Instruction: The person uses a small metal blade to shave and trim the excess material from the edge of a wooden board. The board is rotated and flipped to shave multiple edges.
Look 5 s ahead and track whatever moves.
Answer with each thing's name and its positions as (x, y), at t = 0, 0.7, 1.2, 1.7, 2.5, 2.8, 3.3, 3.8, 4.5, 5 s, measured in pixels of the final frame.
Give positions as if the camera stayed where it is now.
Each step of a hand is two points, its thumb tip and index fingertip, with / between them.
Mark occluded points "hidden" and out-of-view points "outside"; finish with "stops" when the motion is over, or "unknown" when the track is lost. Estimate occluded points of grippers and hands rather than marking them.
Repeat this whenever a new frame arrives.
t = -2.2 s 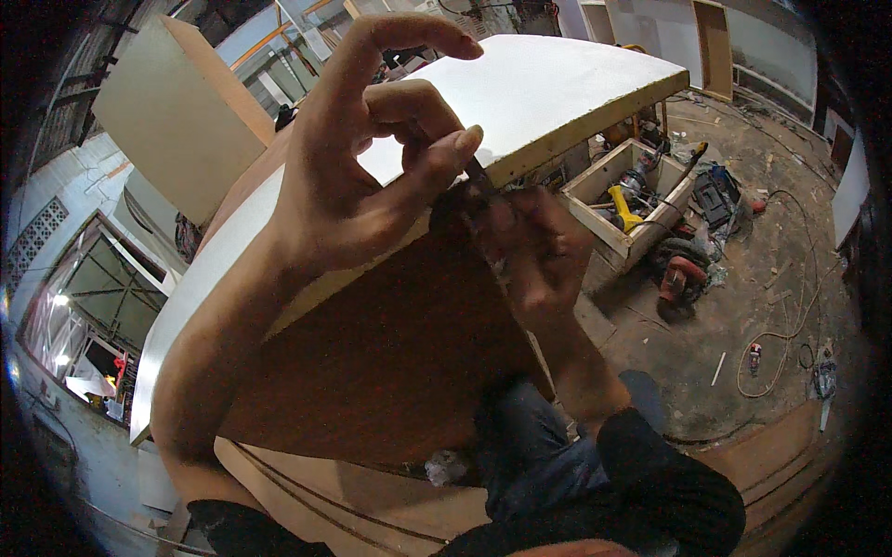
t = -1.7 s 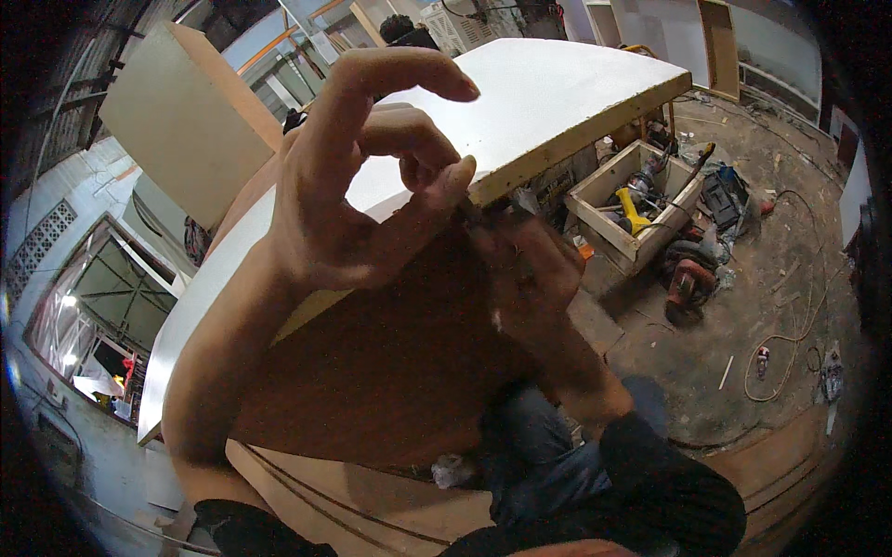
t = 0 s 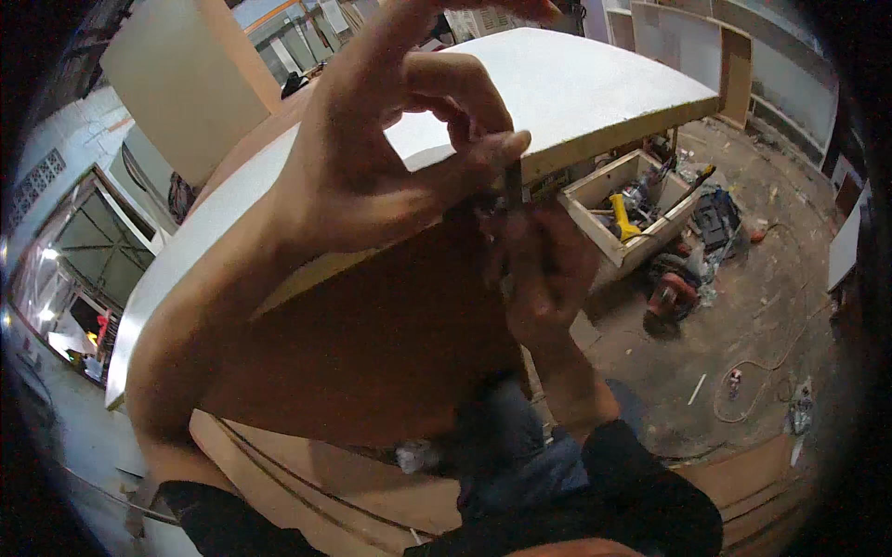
small thin metal blade: (513, 195) (554, 108) (462, 164) (461, 179) (453, 186) (452, 192) (454, 198) (472, 204) (472, 188) (724, 153)
left hand: (528, 132)/outside (366, 115)/(355, 23) (434, 222)/(413, 19) (434, 230)/(419, 44) (415, 224)/(404, 38) (434, 264)/(421, 30) (434, 250)/(412, 34) (422, 265)/(409, 48) (393, 250)/(404, 27) (431, 205)/(444, 52)
right hand: (513, 224)/(495, 221) (588, 85)/(572, 74) (504, 115)/(478, 116) (506, 157)/(481, 135) (504, 168)/(476, 136) (498, 176)/(474, 146) (503, 182)/(471, 150) (565, 195)/(483, 160) (538, 150)/(499, 121) (747, 153)/(746, 139)

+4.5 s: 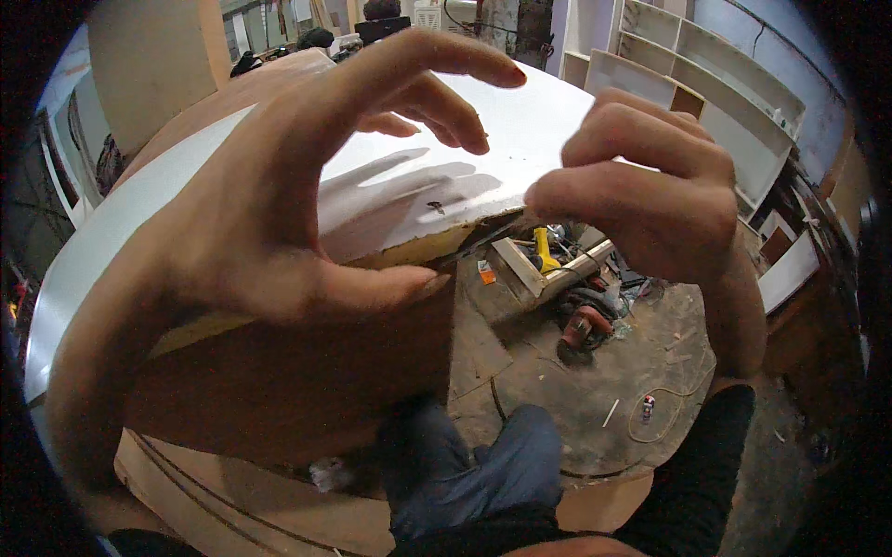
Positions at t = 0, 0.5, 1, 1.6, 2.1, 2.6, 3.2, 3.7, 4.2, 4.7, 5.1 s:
small thin metal blade: (495, 237) (683, 230) (658, 247) (483, 210) (478, 214) (476, 215) (484, 212) (482, 218) (474, 215) (475, 212) (483, 227)
left hand: (422, 288)/(487, 68) (456, 246)/(521, 111) (492, 126)/outside (412, 276)/(509, 30) (433, 258)/(504, 48) (439, 258)/(515, 53) (435, 259)/(511, 53) (447, 288)/(546, 51) (434, 270)/(528, 50) (348, 321)/(506, 53) (390, 288)/(493, 55)
right hand: (556, 214)/(540, 185) (702, 232)/(705, 223) (685, 248)/(687, 238) (529, 183)/(523, 170) (507, 183)/(509, 170) (502, 199)/(514, 179) (526, 187)/(521, 171) (520, 195)/(526, 181) (520, 203)/(517, 178) (524, 203)/(521, 168) (557, 226)/(530, 188)

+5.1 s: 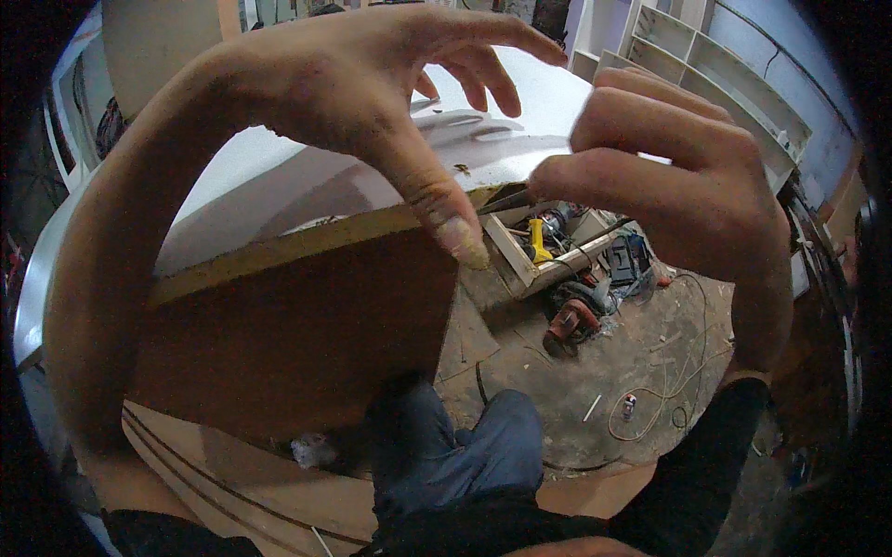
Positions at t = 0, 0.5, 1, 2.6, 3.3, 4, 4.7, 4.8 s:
small thin metal blade: (513, 198) (485, 203) (481, 207) (451, 188) (490, 177) (471, 180) (545, 224) (552, 228)
left hand: (415, 250)/(528, 43) (439, 224)/(535, 65) (442, 207)/(512, 86) (412, 205)/(442, 139) (444, 192)/(472, 117) (448, 198)/(483, 69) (446, 217)/(493, 11) (441, 220)/(493, 7)
right hand: (581, 205)/(562, 165) (539, 204)/(510, 176) (527, 187)/(506, 167) (451, 144)/(394, 147) (512, 174)/(442, 136) (505, 188)/(485, 141) (586, 228)/(588, 204) (608, 233)/(604, 216)

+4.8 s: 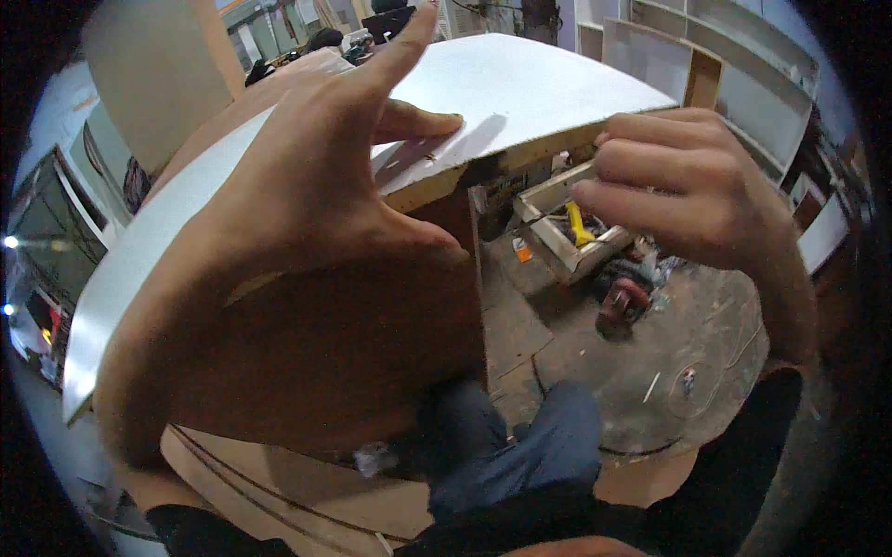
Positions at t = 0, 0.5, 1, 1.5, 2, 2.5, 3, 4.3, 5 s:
small thin metal blade: (549, 213) (522, 196) (500, 176) (494, 173) (499, 167) (502, 165) (511, 159) (508, 160) (506, 165)
left hand: (433, 225)/(426, 3) (466, 101)/(461, 26) (528, 131)/(517, 24) (521, 126)/(519, 32) (527, 131)/(537, 32) (522, 126)/(536, 3) (525, 120)/outside (552, 88)/(525, 5) (522, 20)/outside
right hand: (612, 207)/(602, 189) (511, 231)/(517, 207) (475, 215)/(484, 197) (480, 210)/(486, 192) (481, 201)/(489, 185) (474, 198)/(482, 187) (479, 197)/(489, 188) (471, 193)/(475, 186) (483, 184)/(483, 180)

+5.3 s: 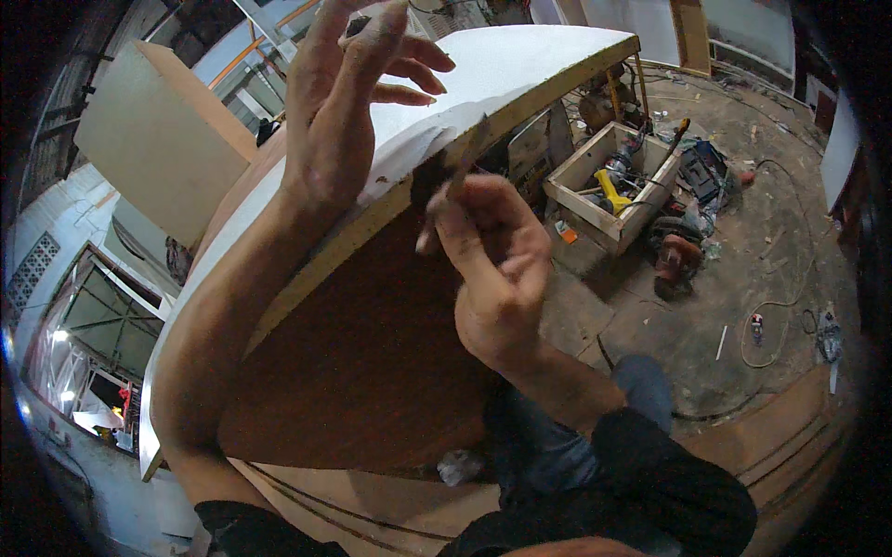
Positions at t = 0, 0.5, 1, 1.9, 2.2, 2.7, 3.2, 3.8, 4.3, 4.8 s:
small thin metal blade: (464, 167) (561, 177) (479, 176) (461, 152) (454, 154) (459, 156) (460, 151) (458, 159) (566, 191) (586, 266)
left hand: (376, 6)/outside (445, 103)/outside (369, 171)/(358, 54) (423, 110)/(411, 27) (461, 96)/(432, 13) (463, 106)/(431, 1) (480, 112)/outside (390, 12)/outside (337, 13)/outside (337, 34)/(349, 19)
right hand: (451, 187)/(453, 174) (549, 194)/(551, 204) (474, 208)/(478, 195) (459, 186)/(455, 175) (456, 189)/(452, 178) (449, 191)/(450, 181) (446, 182)/(450, 173) (445, 184)/(437, 174) (568, 214)/(557, 205) (595, 251)/(592, 253)

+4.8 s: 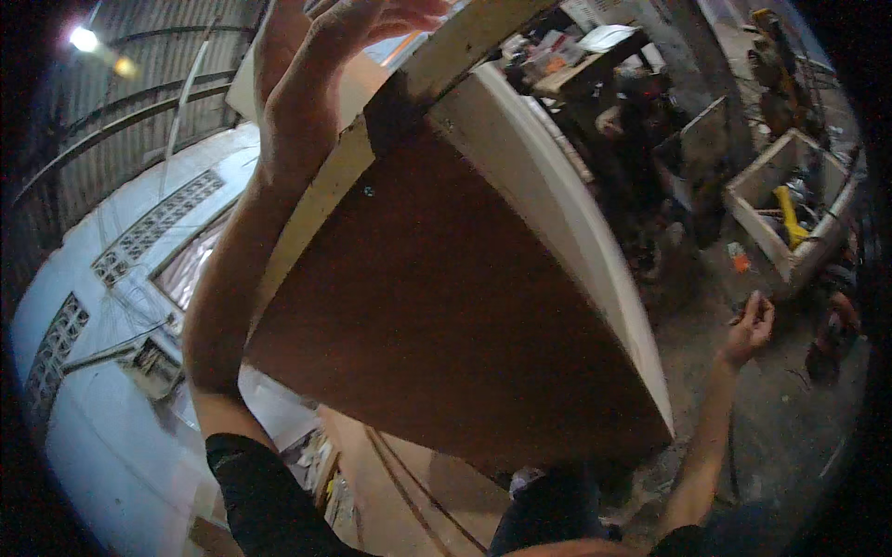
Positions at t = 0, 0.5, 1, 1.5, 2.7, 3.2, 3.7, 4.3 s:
small thin metal blade: (740, 312) (695, 354) (698, 349) (699, 346) (550, 218) (467, 274) (557, 124) (535, 129)
left hand: outside (305, 16)/(333, 3) unknown
right hand: (755, 295)/(751, 297) (704, 337)/(702, 335) (706, 333)/(702, 332) (708, 331)/(706, 331) (553, 282)/(552, 215) (464, 264)/(490, 218) (549, 151)/(570, 136) (543, 132)/(558, 129)

